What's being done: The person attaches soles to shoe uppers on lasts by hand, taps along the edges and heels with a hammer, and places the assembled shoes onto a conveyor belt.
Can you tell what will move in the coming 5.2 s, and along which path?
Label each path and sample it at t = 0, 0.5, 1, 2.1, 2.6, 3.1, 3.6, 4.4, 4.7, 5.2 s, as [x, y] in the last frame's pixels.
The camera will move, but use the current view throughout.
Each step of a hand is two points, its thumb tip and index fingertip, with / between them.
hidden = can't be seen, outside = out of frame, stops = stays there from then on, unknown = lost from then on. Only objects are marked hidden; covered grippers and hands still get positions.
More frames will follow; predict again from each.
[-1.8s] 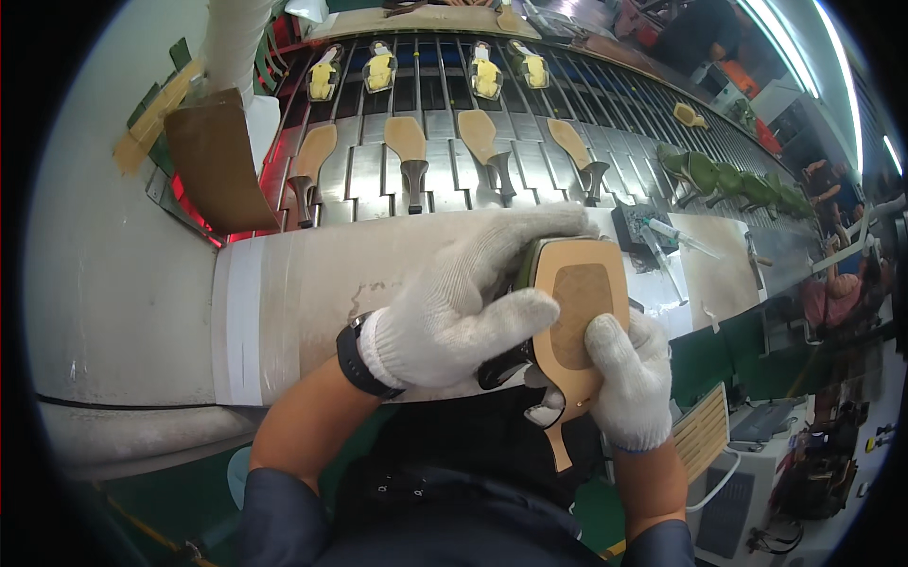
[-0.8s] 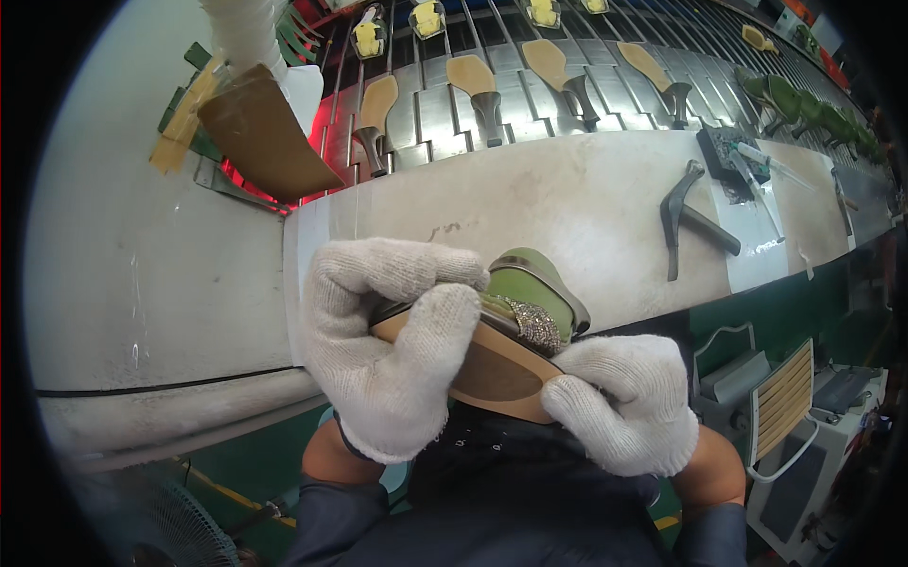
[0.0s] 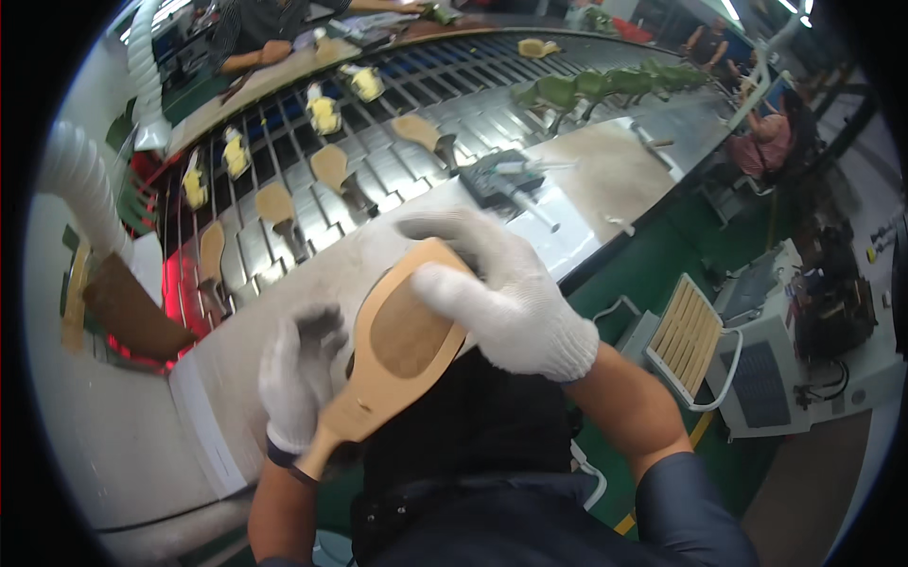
green high-heeled shoe on last with tan sole: [397, 340] [366, 359] [343, 360] [355, 373] [379, 366] [387, 361] [385, 360] [347, 375] stops
left hand: [298, 325]/[329, 314] [320, 300]/[333, 292] [253, 303]/[354, 297] [300, 288]/[327, 290] [326, 259]/[362, 269] [343, 263]/[366, 270] [349, 262]/[368, 268] [369, 415]/[299, 384] [372, 420]/[328, 365] [377, 417]/[338, 369]
right hand: [441, 280]/[421, 234] [377, 366]/[361, 285] [391, 377]/[352, 352] [356, 306]/[358, 304] [347, 303]/[359, 296] [378, 347]/[382, 321] [368, 348]/[367, 314] [400, 354]/[362, 296] [380, 369]/[336, 319] [377, 378]/[338, 322]

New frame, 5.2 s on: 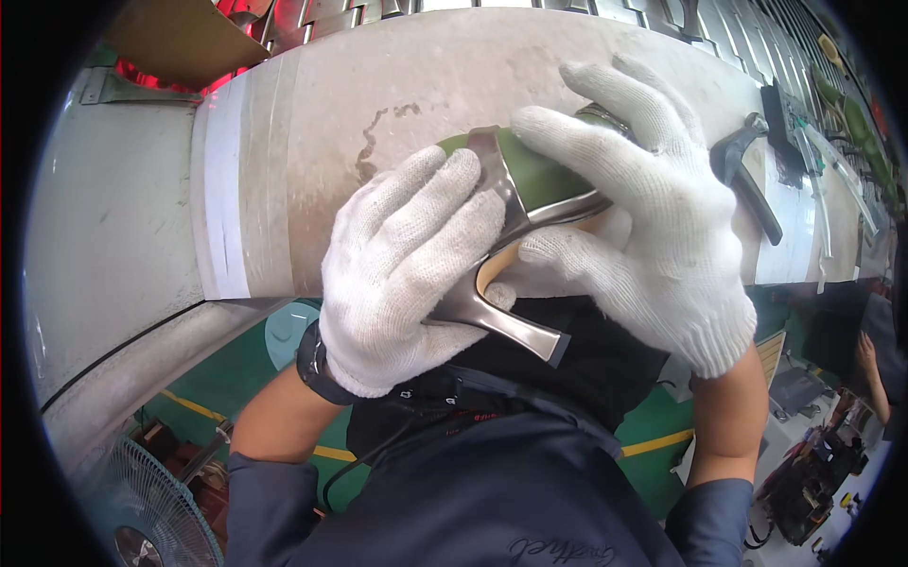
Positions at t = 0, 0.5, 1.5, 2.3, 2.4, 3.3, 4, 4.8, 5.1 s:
green high-heeled shoe on last with tan sole: [508, 206] [504, 196] [566, 168] [577, 174] [578, 177] [573, 191] [528, 183] [541, 170] [555, 170]
shoemaker's hammer: [741, 167] [741, 167] [766, 213] [739, 174] [741, 167] [651, 293] [579, 334] [736, 270] [744, 160]
left hand: [496, 289]/[497, 197] [502, 280]/[502, 183] [569, 208]/[602, 48] [567, 242]/[607, 56] [565, 242]/[605, 58] [564, 223]/[595, 64] [520, 181]/[535, 89] [579, 204]/[550, 73] [578, 199]/[567, 95]
right hand: [543, 241]/[545, 118] [538, 222]/[522, 109] [753, 171]/[720, 132] [688, 180]/[675, 138] [688, 171]/[672, 132] [590, 265]/[615, 207] [534, 304]/[549, 250] [683, 257]/[688, 183] [667, 146]/[646, 110]

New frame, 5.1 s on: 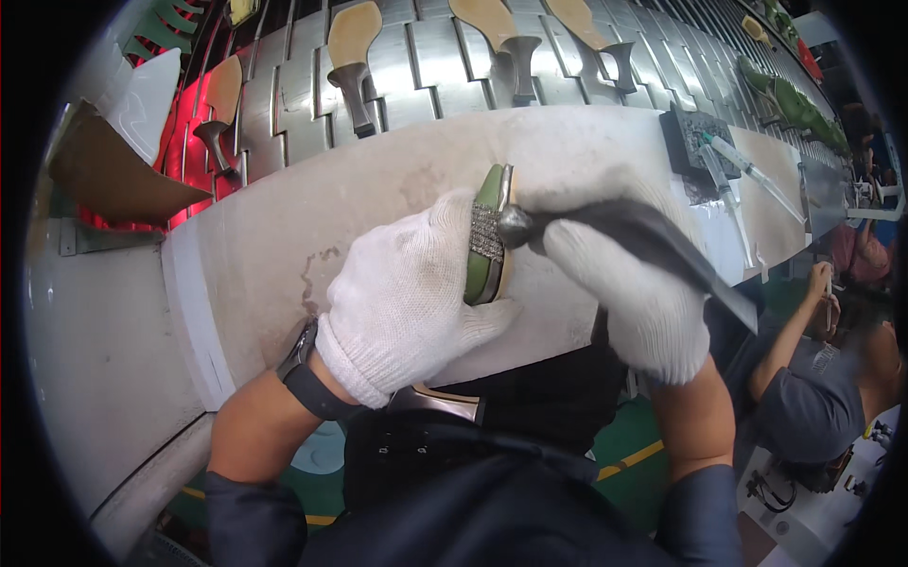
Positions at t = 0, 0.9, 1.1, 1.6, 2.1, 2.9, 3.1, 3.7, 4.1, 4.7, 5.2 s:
green high-heeled shoe on last with tan sole: [475, 276] [431, 439] [439, 480] [374, 337] [372, 329] [371, 326] [374, 324] [378, 327] [377, 329] [381, 328] [373, 326]
shoemaker's hammer: [627, 238] [655, 530] [682, 511] [564, 413] [549, 382] [553, 483] [552, 462] [566, 376] [521, 291] [506, 248] [542, 246]
left hand: [499, 296]/[476, 206] [547, 439]/[551, 415] [534, 467]/[537, 486] [444, 373]/[408, 363] [434, 380]/[424, 380] [439, 383]/[429, 378] [441, 384]/[431, 377] [451, 392]/[432, 401] [472, 401]/[452, 409] [464, 398]/[465, 404] [439, 376]/[434, 390]
right hand: [555, 248]/[535, 219] outside outside [513, 439]/[504, 402] [527, 408]/[507, 368] [497, 489]/[488, 462] [497, 485]/[495, 441] [503, 412]/[498, 360] [438, 333]/[446, 293] [408, 281]/[418, 272] [474, 334]/[441, 314]

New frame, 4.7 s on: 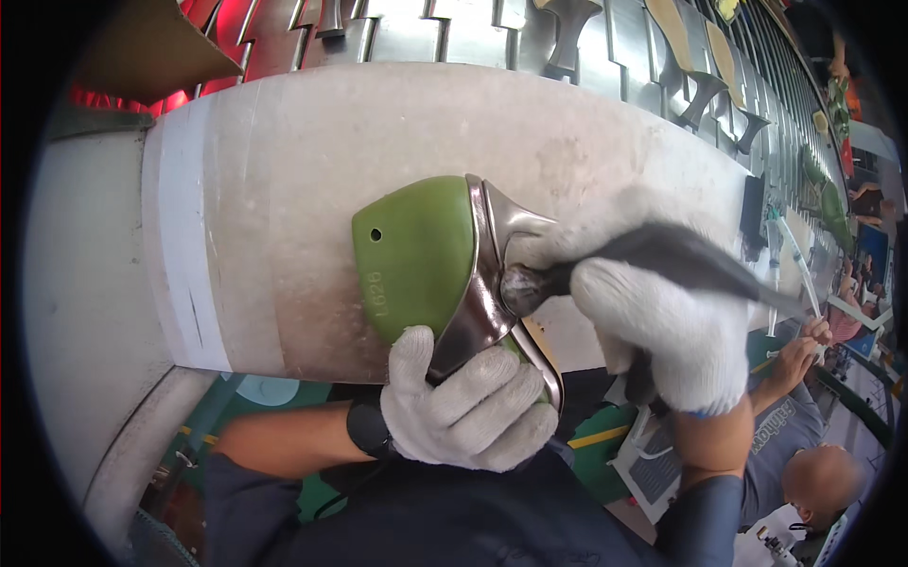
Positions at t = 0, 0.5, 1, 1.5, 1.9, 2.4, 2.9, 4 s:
green high-heeled shoe on last with tan sole: [457, 291] [459, 292] [469, 315] [393, 246] outside outside stops
shoemaker's hammer: [645, 258] [664, 271] [641, 408] [660, 287] stops
tan sole with metallic heel: [733, 82] [733, 82] [733, 82] [733, 82] [733, 82] [733, 82] [756, 72] outside
left hand: [532, 385]/[540, 395] [512, 358]/[513, 375] [524, 362]/[521, 363] [123, 288]/[238, 174] [547, 207]/[550, 187] [613, 274]/[594, 231] [611, 254]/[604, 240] [607, 310]/[622, 274]
right hand: [581, 274]/[557, 253] [597, 335]/[559, 303] [578, 426]/[578, 392] [645, 374]/[575, 294] outside [588, 149]/[607, 113] [734, 106]/[735, 93] [721, 0]/[741, 1]

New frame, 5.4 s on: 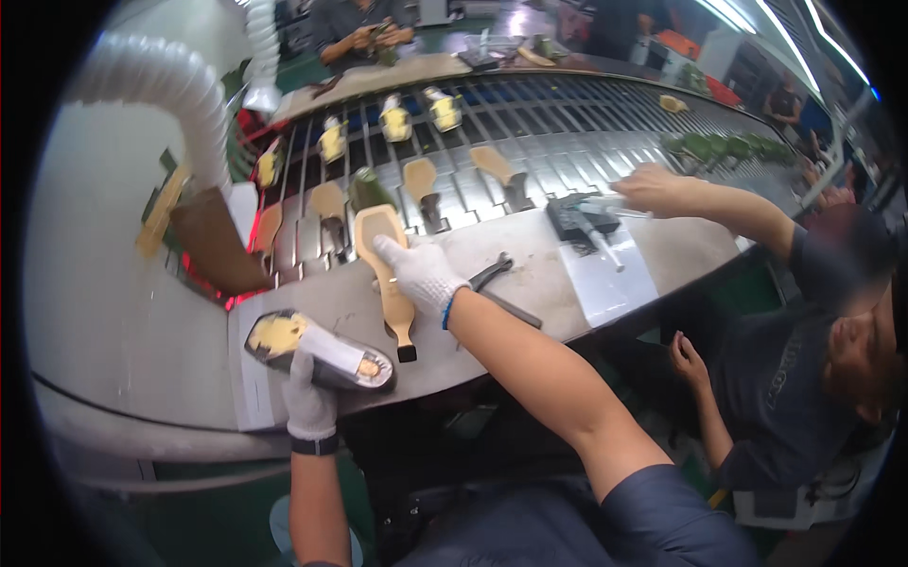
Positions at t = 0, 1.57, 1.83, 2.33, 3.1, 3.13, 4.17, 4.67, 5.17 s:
tan sole with metallic heel: [389, 269] [498, 383] [492, 368] [401, 394] [387, 401] [387, 403] [407, 342] [399, 351] [304, 434]
shoe upper on last with yellow glued bottom: [321, 352] [334, 322] [400, 309] [427, 334] [439, 370] [441, 372] [453, 328] [452, 345] [390, 401]
left hand: [300, 350]/[305, 326] [286, 328]/[301, 290] [334, 319]/[326, 250] [329, 345]/[341, 306] [367, 428]/[364, 328] [358, 421]/[363, 328] [290, 266]/[353, 239] [324, 309]/[338, 262] [264, 377]/[270, 374]
right hand: [376, 241]/[376, 254] [527, 384]/[508, 382] [484, 387]/[469, 386] [399, 408]/[381, 414] [403, 426]/[399, 432] [402, 426]/[400, 432] [391, 324]/[384, 335] [394, 350]/[392, 362] [352, 458]/[358, 448]

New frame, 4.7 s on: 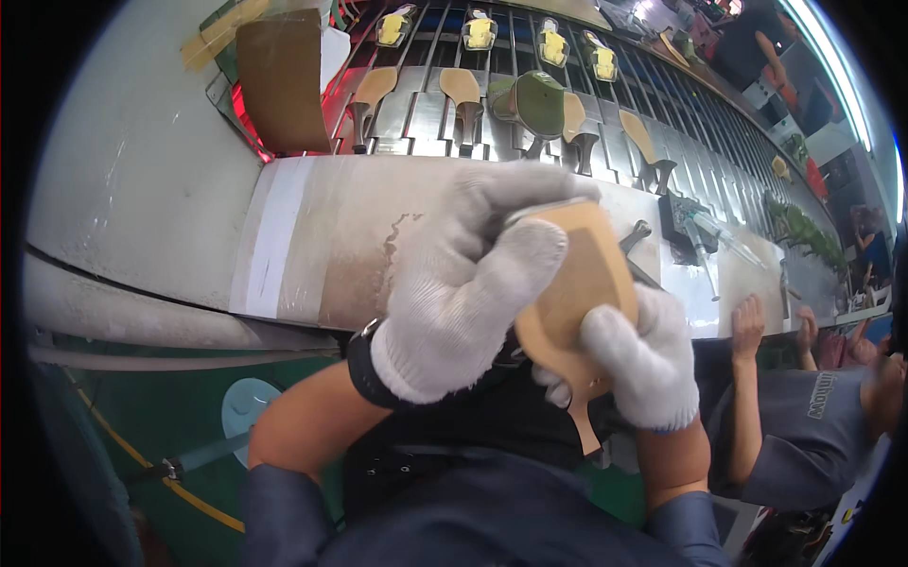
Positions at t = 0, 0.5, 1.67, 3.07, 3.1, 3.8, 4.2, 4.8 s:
tan sole with metallic heel: [579, 305] [408, 378] [505, 267] [423, 313] [425, 306] [465, 284] [464, 285] [431, 290]
shoe upper on last with yellow glued bottom: [532, 291] [448, 326] [471, 294] [403, 299] [404, 299] [437, 293] [438, 295] [426, 255]
left hand: [536, 215]/[550, 158] [376, 276]/[374, 269] [400, 226]/[412, 209] [356, 186]/[437, 211] [363, 173]/[439, 202] [446, 159]/[472, 167] [446, 159]/[470, 167] [423, 318]/[372, 259]
right hand: [585, 304]/[545, 308] [447, 417]/[456, 403] [600, 293]/[585, 262] [445, 289]/[404, 237] [445, 273]/[406, 222] [428, 236]/[449, 214] [430, 250]/[439, 212] [457, 277]/[472, 217]

